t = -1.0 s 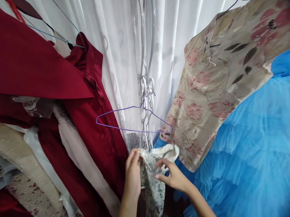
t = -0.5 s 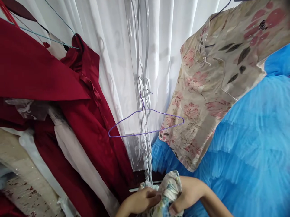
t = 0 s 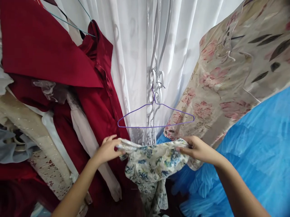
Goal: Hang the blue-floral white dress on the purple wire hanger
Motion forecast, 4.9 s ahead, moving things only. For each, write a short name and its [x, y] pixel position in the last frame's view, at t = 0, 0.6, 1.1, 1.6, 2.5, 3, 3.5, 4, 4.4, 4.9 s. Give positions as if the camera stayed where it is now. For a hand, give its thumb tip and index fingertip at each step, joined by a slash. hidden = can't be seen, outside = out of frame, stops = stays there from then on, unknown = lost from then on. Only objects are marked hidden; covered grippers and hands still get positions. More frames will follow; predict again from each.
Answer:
blue-floral white dress: [152, 170] [150, 150] [153, 154] [157, 155] [146, 168] [139, 176] [165, 157] [154, 153] [147, 152] [148, 153]
purple wire hanger: [155, 115] [152, 113] [151, 112] [153, 111] [143, 138] [136, 155] [175, 111] [157, 115] stops
left hand: [124, 152]/[124, 147] [131, 114]/[130, 114] [126, 112]/[126, 111] [120, 121]/[121, 124] unknown
right hand: [179, 150]/[180, 151] [180, 131]/[177, 119] unknown

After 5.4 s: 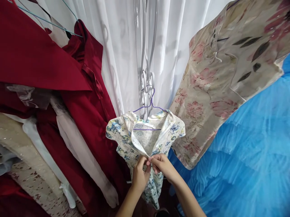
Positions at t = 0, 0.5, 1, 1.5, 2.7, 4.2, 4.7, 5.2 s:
blue-floral white dress: [146, 152] [150, 149] [148, 153] [152, 152] [156, 161] [147, 181] [141, 161] [143, 158]
purple wire hanger: [150, 116] [150, 116] [150, 116] [150, 116] [150, 116] [129, 141] [138, 129] [148, 116]
left hand: [149, 163]/[150, 164] [156, 171]/[157, 173] [148, 116]/[151, 117] [121, 136]/[124, 141] [131, 150]/[131, 153] [131, 114]/[134, 123] unknown
right hand: [148, 157]/[147, 166] [156, 114]/[152, 118] [151, 126]/[150, 132] [153, 147]/[153, 156] [171, 118]/[171, 119] [192, 193]/[166, 155] [185, 188]/[165, 164] [154, 167]/[152, 167]

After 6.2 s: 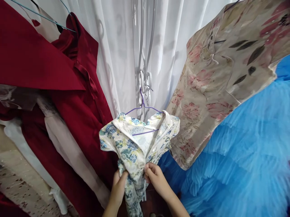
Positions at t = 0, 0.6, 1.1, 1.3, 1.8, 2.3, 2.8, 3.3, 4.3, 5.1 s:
blue-floral white dress: [137, 158] [146, 153] [147, 148] [147, 150] [147, 150] [146, 152] [145, 154] [146, 155] [151, 153] [156, 185]
left hand: [127, 168]/[127, 165] [141, 157]/[141, 155] [144, 145]/[143, 146] [144, 145]/[142, 145] [145, 150]/[146, 152] [151, 151]/[149, 155] [151, 119]/[151, 122] [146, 120]/[146, 119] [109, 137]/[104, 142] [150, 191]/[152, 178]
right hand: [143, 166]/[145, 173] [145, 172]/[144, 176] [152, 174]/[151, 178] [150, 175]/[149, 179] [153, 170]/[154, 172] [148, 163]/[150, 167] [147, 162]/[150, 165] [149, 116]/[145, 125] [158, 142]/[159, 149] [155, 172]/[155, 178]

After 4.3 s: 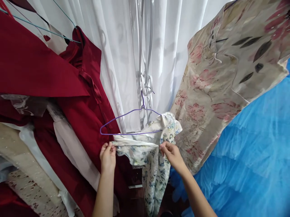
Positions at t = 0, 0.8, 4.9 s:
blue-floral white dress: [154, 157] [160, 191] [144, 163]
left hand: [112, 141]/[107, 145] [154, 197]/[156, 184] unknown
right hand: [161, 145]/[163, 153] [159, 177]/[159, 183] [160, 170]/[157, 177]

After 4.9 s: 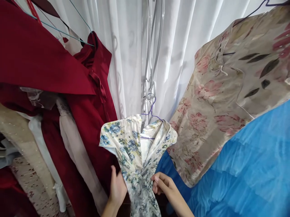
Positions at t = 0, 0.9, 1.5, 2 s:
blue-floral white dress: [140, 166] [144, 161] [145, 166] [149, 166]
right hand: [155, 175]/[151, 181] [151, 136]/[150, 146] [149, 131]/[148, 138] [151, 157]/[152, 166]

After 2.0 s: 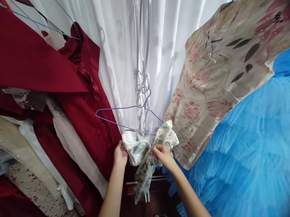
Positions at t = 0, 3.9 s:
blue-floral white dress: [149, 156] [139, 155]
left hand: [122, 135]/[126, 141] [118, 162]/[132, 159]
right hand: [150, 147]/[152, 155] [142, 156]/[145, 162]

